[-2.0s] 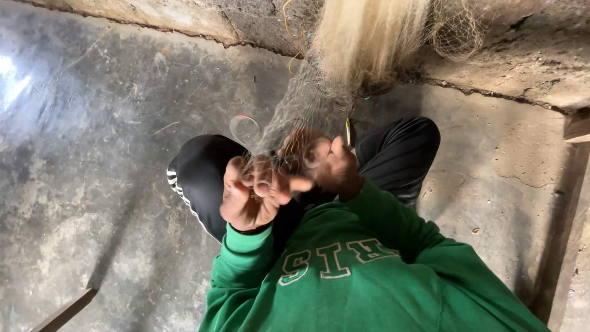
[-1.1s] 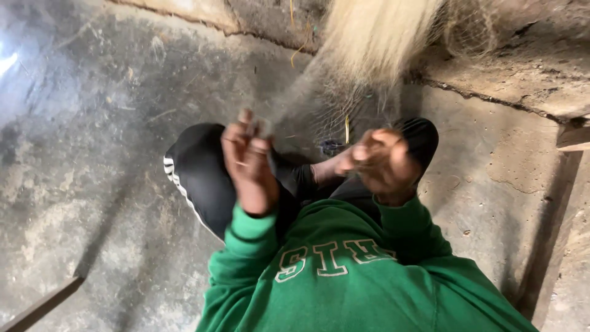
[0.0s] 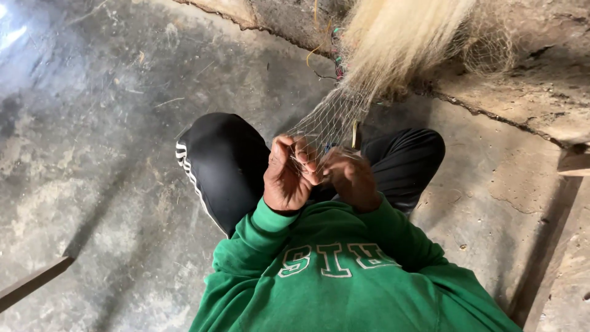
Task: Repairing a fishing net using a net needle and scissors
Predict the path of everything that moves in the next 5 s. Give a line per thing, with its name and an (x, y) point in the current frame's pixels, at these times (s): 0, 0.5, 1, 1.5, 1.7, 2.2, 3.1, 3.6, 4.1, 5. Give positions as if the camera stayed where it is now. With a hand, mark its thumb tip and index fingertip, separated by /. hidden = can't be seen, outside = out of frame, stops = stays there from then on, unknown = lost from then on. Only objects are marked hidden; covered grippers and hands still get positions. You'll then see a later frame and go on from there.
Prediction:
pale nylon fishing net: (383, 60) (387, 54) (399, 55) (405, 50) (406, 47) (404, 45) (377, 67) (391, 43) (383, 28) (366, 26)
blue-handled scissors: (329, 148) (329, 148) (329, 148) (329, 148) (329, 148) (329, 148) (329, 148) (325, 152) (321, 157) (223, 179)
left hand: (279, 148)/(289, 142) (273, 150)/(284, 146) (281, 133)/(300, 126) (334, 142)/(351, 178) (347, 126)/(365, 136) (292, 100)/(310, 102) (292, 107)/(307, 109) (300, 113)/(313, 112) (294, 113)/(301, 111) (306, 130)/(307, 135)
right hand: (340, 166)/(318, 173) (406, 139)/(399, 145) (400, 163)/(392, 162) (369, 166)/(369, 160) (365, 167)/(368, 162) (342, 154)/(347, 154) (331, 148)/(332, 148) (327, 152)/(331, 149) (334, 158)/(330, 150) (337, 164)/(349, 138)

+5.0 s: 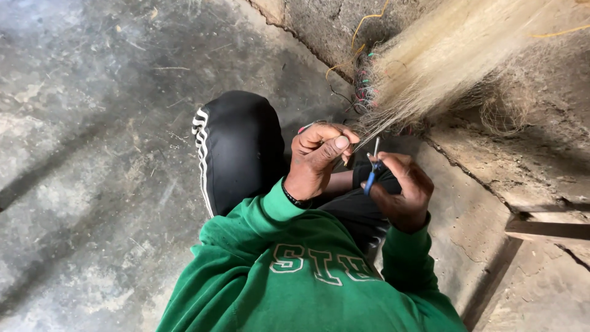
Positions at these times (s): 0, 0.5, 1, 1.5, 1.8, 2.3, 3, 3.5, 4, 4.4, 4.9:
pale nylon fishing net: (438, 65) (432, 67) (433, 69) (435, 69) (434, 69) (434, 70) (434, 73) (430, 75) (433, 69) (438, 79) (439, 86)
blue-handled scissors: (373, 166) (363, 165) (364, 162) (365, 159) (390, 168) (382, 167) (380, 166) (380, 166) (349, 185) (345, 178) (339, 167)
left hand: (348, 140)/(345, 146) (350, 144)/(348, 148) (352, 141)/(349, 146) (352, 139)/(350, 143) (344, 132)/(345, 138) (342, 135)/(343, 142) (349, 143)/(351, 148) (350, 144)/(350, 148) (341, 133)/(341, 137) (351, 140)/(357, 143) (362, 147)/(362, 151)
right hand: (359, 180)/(378, 158) (364, 169)/(376, 153) (366, 164)/(377, 151) (367, 160)/(378, 149) (375, 173)/(388, 158) (369, 178)/(388, 160) (375, 174)/(389, 158) (378, 168)/(390, 159) (353, 191)/(344, 178) (339, 183)/(341, 164) (424, 181)/(418, 181)

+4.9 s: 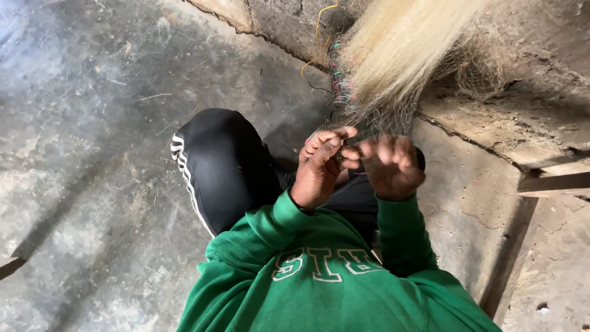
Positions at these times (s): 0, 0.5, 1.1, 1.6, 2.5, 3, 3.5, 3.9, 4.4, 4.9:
pale nylon fishing net: (398, 63) (400, 69) (396, 66) (395, 67) (386, 70) (390, 65) (392, 58) (393, 66) (389, 58) (387, 60)
blue-handled scissors: (316, 165) (300, 155) (300, 155) (300, 155) hidden hidden hidden hidden hidden hidden
yellow net needle: (340, 140) (340, 140) hidden hidden hidden hidden (352, 155) (388, 171) (366, 161) (361, 156)
left hand: (337, 139)/(338, 143) (370, 155)/(391, 186) (355, 135)/(360, 131) (355, 142)/(356, 142) (346, 151)/(340, 135) (349, 155)/(341, 136) (338, 147)/(332, 131) (339, 144)/(331, 132) (339, 148)/(331, 133) (340, 152)/(332, 134)
right hand: (403, 162)/(398, 163) (398, 182)/(392, 182) (411, 178)/(404, 182) (394, 171)/(392, 173) (339, 146)/(339, 148) (326, 165)/(323, 160) (352, 160)/(350, 153) (387, 178)/(374, 170) (378, 166)/(368, 167) (369, 152)/(358, 168)

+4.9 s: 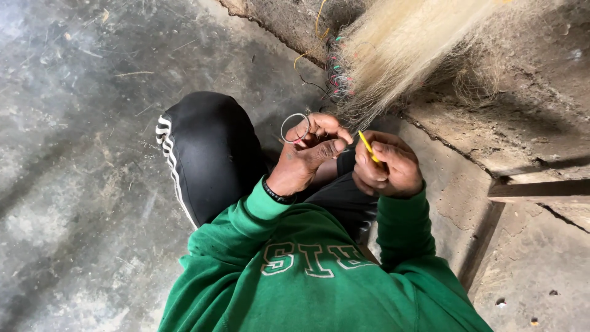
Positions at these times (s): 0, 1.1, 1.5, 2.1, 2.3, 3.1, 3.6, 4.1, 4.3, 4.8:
pale nylon fishing net: (401, 55) (394, 59) (396, 63) (392, 64) (391, 64) (390, 64) (391, 61) (389, 61) (389, 60) (391, 57)
yellow net needle: (370, 149) (377, 137) (401, 124) (435, 125) (439, 125) (447, 127) (408, 143) (368, 146) (367, 147) (342, 140)
right hand: (375, 146)/(362, 162) (381, 138)/(367, 136) (402, 135)/(388, 116) (440, 125)/(431, 123) (446, 124)/(435, 123) (453, 128)/(444, 123) (408, 146)/(399, 143) (357, 144)/(363, 141) (355, 146)/(362, 143) (341, 139)/(342, 132)

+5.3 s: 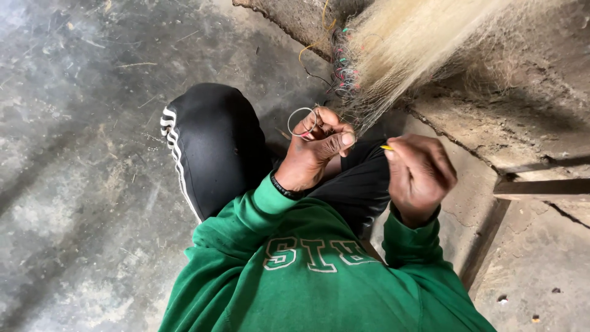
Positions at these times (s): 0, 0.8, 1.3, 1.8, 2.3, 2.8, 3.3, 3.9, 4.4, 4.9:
yellow net needle: (390, 148) (382, 161) (387, 179) (371, 151) (362, 148) (382, 147) (376, 152) (316, 242) (338, 223) (375, 148)
left hand: (354, 140)/(339, 126) (358, 144)/(343, 131) (359, 150)/(346, 134) (359, 152)/(346, 134) (361, 140)/(348, 133) (357, 141)/(342, 126) (360, 145)/(346, 130) (358, 144)/(345, 131) (360, 153)/(355, 140) (353, 151)/(343, 145)
right hand: (390, 145)/(389, 143) (374, 161)/(372, 152) (380, 183)/(379, 184) (364, 150)/(374, 148) (357, 156)/(358, 150) (381, 144)/(384, 145) (370, 151)/(375, 143) (315, 237)/(308, 230) (331, 219)/(331, 217) (375, 147)/(377, 149)

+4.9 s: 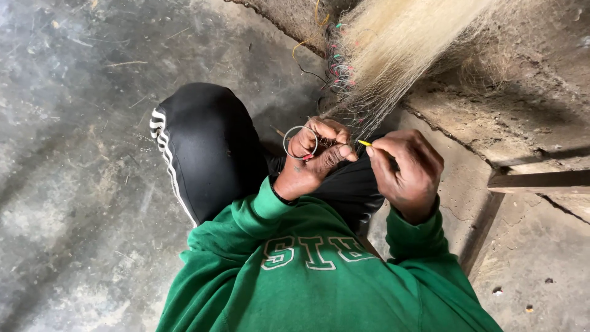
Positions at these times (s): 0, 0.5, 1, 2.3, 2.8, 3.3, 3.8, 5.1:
pale nylon fishing net: (396, 55) (397, 56) (396, 57) (398, 59) (405, 58) (409, 56) (403, 59) (403, 58)
yellow net needle: (371, 146) (363, 151) (373, 148) (476, 145) (377, 167) (369, 168) (372, 186) (373, 174)
left hand: (348, 149)/(338, 143) (350, 150)/(342, 143) (348, 145)/(336, 142) (322, 122)/(340, 136) (321, 122)/(338, 135) (320, 120)/(334, 134) (301, 118)/(318, 124) (301, 122)/(319, 130)
right hand: (370, 144)/(372, 147) (354, 156)/(362, 140) (364, 152)/(380, 124) (498, 148)/(493, 143) (375, 170)/(369, 167) (364, 174)/(359, 172) (368, 184)/(365, 185) (378, 165)/(374, 159)

